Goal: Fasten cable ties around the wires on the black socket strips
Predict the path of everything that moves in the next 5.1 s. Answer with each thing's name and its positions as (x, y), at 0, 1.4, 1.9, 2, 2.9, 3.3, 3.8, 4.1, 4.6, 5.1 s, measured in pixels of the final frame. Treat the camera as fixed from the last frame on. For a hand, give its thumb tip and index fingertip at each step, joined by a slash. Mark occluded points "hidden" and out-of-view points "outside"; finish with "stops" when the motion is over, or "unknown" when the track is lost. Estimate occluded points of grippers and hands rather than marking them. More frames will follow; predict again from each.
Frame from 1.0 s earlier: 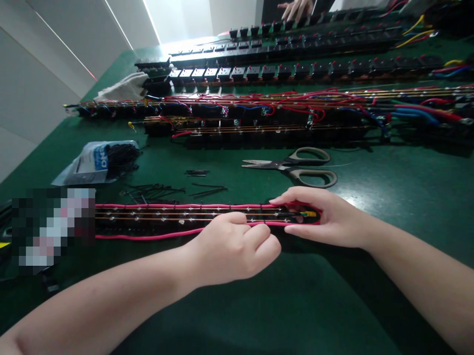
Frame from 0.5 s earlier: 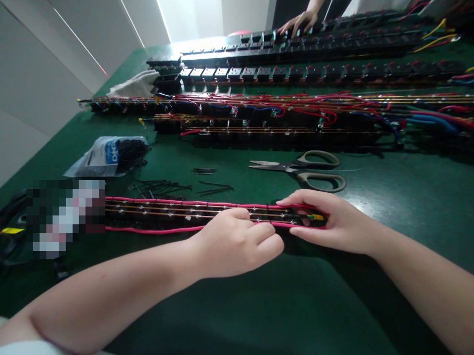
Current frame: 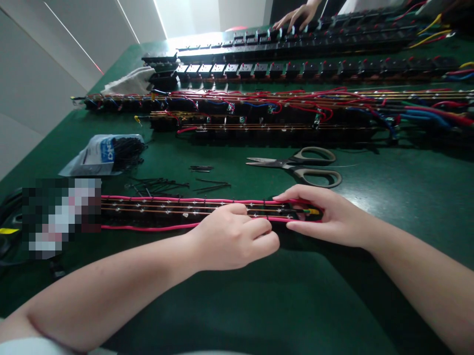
left hand: (268, 237)/(267, 239) (269, 247)/(270, 241) (266, 244)/(265, 240) (268, 243)/(266, 241) (274, 249)/(270, 244) (273, 247)/(271, 245) (259, 230)/(257, 227) (202, 223)/(224, 187) (191, 210)/(213, 189) (223, 217)/(220, 198)
right hand: (286, 225)/(272, 203) (285, 222)/(284, 206) stops

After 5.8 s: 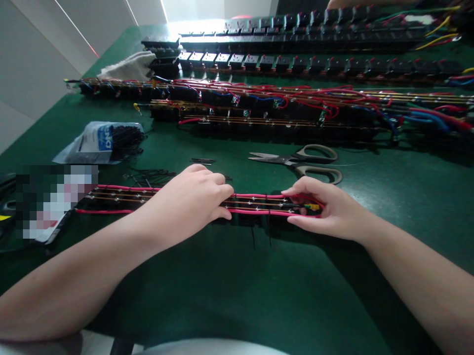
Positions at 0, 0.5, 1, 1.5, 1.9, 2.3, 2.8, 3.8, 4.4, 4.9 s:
black socket strip with red wires: (202, 204) (203, 204) (204, 205) (207, 205) (206, 206) (202, 205) (189, 203) (200, 203) stops
black cable tie: (218, 175) (218, 175) (218, 175) (218, 175) (219, 176) (223, 166) (247, 170) (255, 183) (258, 180) (259, 181)
left hand: (233, 211)/(229, 198) (236, 211)/(233, 198) (237, 211)/(236, 199) (217, 171)/(220, 173) (212, 172)/(210, 177) (213, 162)/(215, 170) (239, 177)/(236, 180) (246, 194)/(247, 195) (245, 195)/(246, 197) (245, 197)/(246, 197)
right hand: (286, 218)/(282, 199) (287, 216)/(279, 197) (288, 216)/(280, 197) (290, 210)/(281, 196) (290, 212)/(281, 196) (289, 211)/(281, 195) (261, 168)/(263, 162) (261, 181)/(261, 180) (267, 171)/(269, 173) (269, 169)/(271, 172)

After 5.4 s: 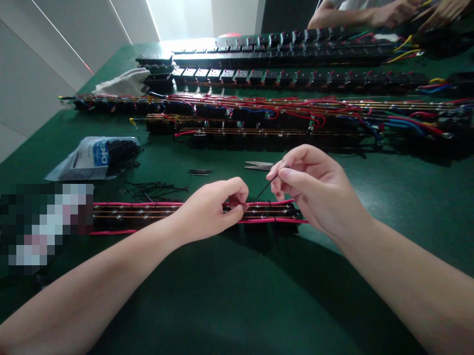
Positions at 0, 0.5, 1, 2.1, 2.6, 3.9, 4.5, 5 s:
black cable tie: (263, 190) (260, 197) (260, 197) (257, 194) (254, 197) (249, 200) stops
left hand: (240, 205)/(241, 205) (233, 199)/(238, 201) (218, 226)/(228, 208) (226, 217)/(229, 209) (241, 220)/(233, 210) (245, 219)/(237, 206) (247, 218)/(238, 204) (250, 221)/(239, 203)
right hand: (273, 173)/(282, 172) (265, 181)/(273, 177) (263, 181)/(270, 178) (261, 177)/(267, 177) (255, 185)/(260, 183) (246, 198)/(252, 197) stops

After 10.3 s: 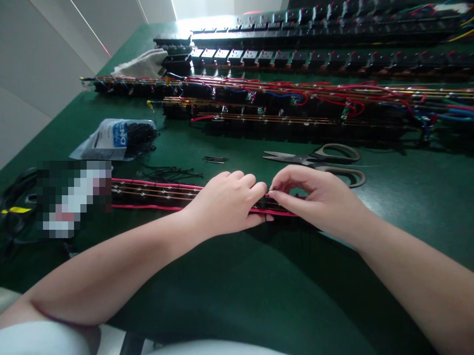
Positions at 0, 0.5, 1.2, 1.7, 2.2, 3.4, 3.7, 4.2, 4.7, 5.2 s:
left hand: (263, 211)/(258, 193) (264, 212)/(257, 194) (277, 215)/(257, 193) (277, 213)/(255, 194) (275, 213)/(255, 194) (275, 210)/(256, 194) (274, 212)/(256, 194) stops
right hand: (270, 194)/(271, 196) (272, 195)/(272, 196) (270, 198)/(268, 200) (271, 201)/(268, 202) (271, 202)/(270, 207) (270, 205)/(272, 209) (269, 207)/(271, 209) (271, 198)/(271, 202) (271, 206)/(269, 208) (269, 206)/(266, 211)

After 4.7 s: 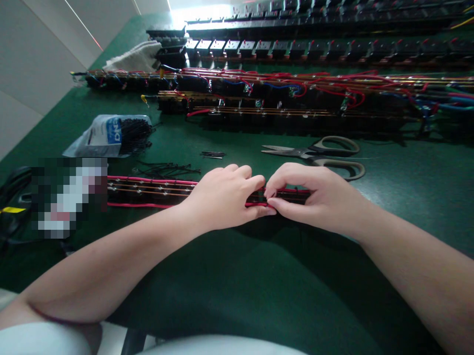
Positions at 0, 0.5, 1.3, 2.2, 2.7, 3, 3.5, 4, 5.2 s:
right hand: (270, 200)/(269, 202) (269, 200)/(265, 205) (270, 196)/(271, 202) (271, 192)/(271, 197) (270, 197)/(271, 201) (271, 198)/(271, 203) (270, 196)/(269, 202) (272, 199)/(273, 207) (276, 201)/(279, 208)

